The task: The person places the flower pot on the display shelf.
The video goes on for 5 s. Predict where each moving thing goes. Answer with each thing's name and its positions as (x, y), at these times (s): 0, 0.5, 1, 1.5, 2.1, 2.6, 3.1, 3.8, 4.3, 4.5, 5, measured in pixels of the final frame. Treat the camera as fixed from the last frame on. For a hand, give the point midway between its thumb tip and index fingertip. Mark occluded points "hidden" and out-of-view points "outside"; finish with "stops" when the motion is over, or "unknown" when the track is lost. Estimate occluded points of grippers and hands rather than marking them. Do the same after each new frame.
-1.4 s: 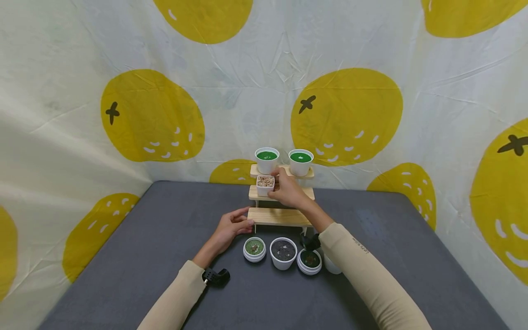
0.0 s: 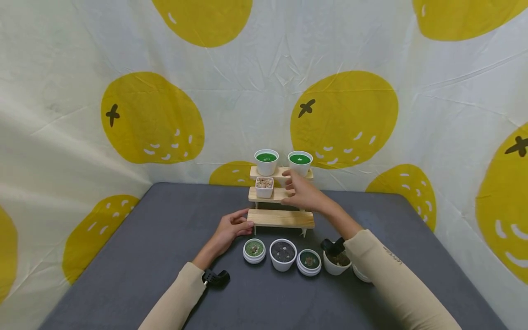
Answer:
small round white pot with blue-gray top: (361, 273) (361, 273) (361, 273) (361, 273) (366, 267) (366, 260) (360, 248) (358, 244) (357, 243) (358, 242) (358, 237)
right hand: (286, 188) (325, 200) (355, 232) (369, 245) (368, 265) (369, 262) (361, 249) (363, 246) (363, 244) (363, 243) (362, 238)

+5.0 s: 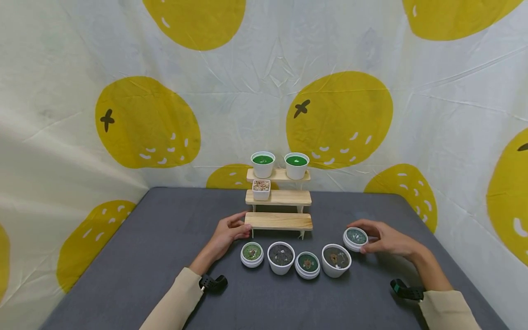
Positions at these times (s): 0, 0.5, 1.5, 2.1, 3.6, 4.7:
small round white pot with blue-gray top: (356, 238) (355, 233) (349, 223) (339, 210) (285, 191) (280, 190)
right hand: (360, 239) (359, 233) (352, 223) (342, 211) (290, 191) (287, 192)

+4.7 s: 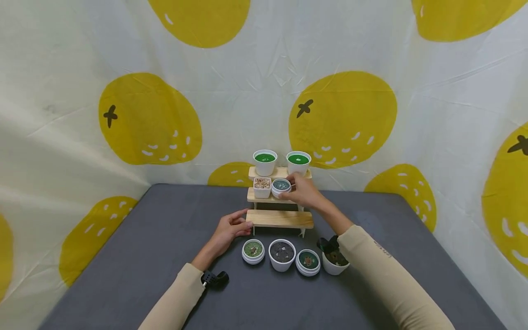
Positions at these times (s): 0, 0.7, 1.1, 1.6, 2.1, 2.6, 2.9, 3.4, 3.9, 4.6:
right hand: (288, 189) (287, 191) (292, 192) (309, 207) (327, 229) (332, 243) (335, 248) (338, 257) stops

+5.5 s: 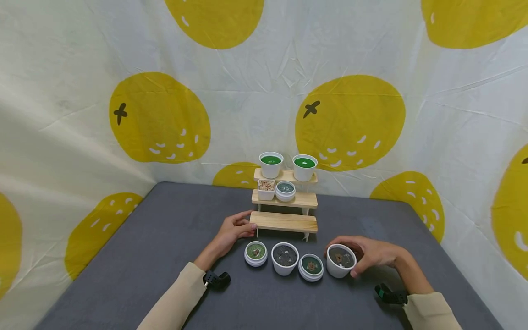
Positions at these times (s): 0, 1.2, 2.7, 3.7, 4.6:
tapered white pot with gray-brown top: (340, 260) (336, 242) (324, 204) (315, 190) (310, 191)
right hand: (345, 262) (339, 243) (326, 203) (319, 188) (312, 192)

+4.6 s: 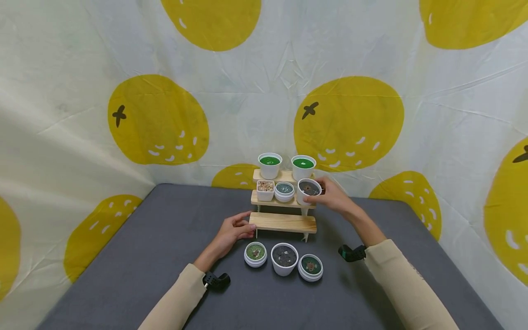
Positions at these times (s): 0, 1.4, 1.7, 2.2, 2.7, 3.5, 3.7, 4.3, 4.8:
right hand: (311, 193) (312, 193) (312, 193) (317, 194) (325, 213) (315, 252) (317, 258) (318, 265) (315, 267)

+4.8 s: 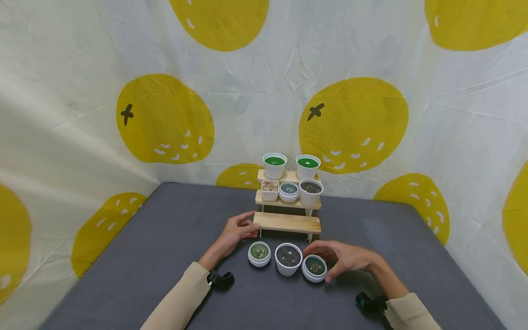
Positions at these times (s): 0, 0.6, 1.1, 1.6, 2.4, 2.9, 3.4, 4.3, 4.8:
small round white pot with dark green top: (314, 269) (314, 268) (314, 268) (315, 268) (317, 265) (318, 261) (319, 257) (309, 237) (302, 226)
right hand: (319, 267) (318, 268) (318, 269) (318, 269) (319, 266) (321, 261) (320, 256) (310, 237) (304, 225)

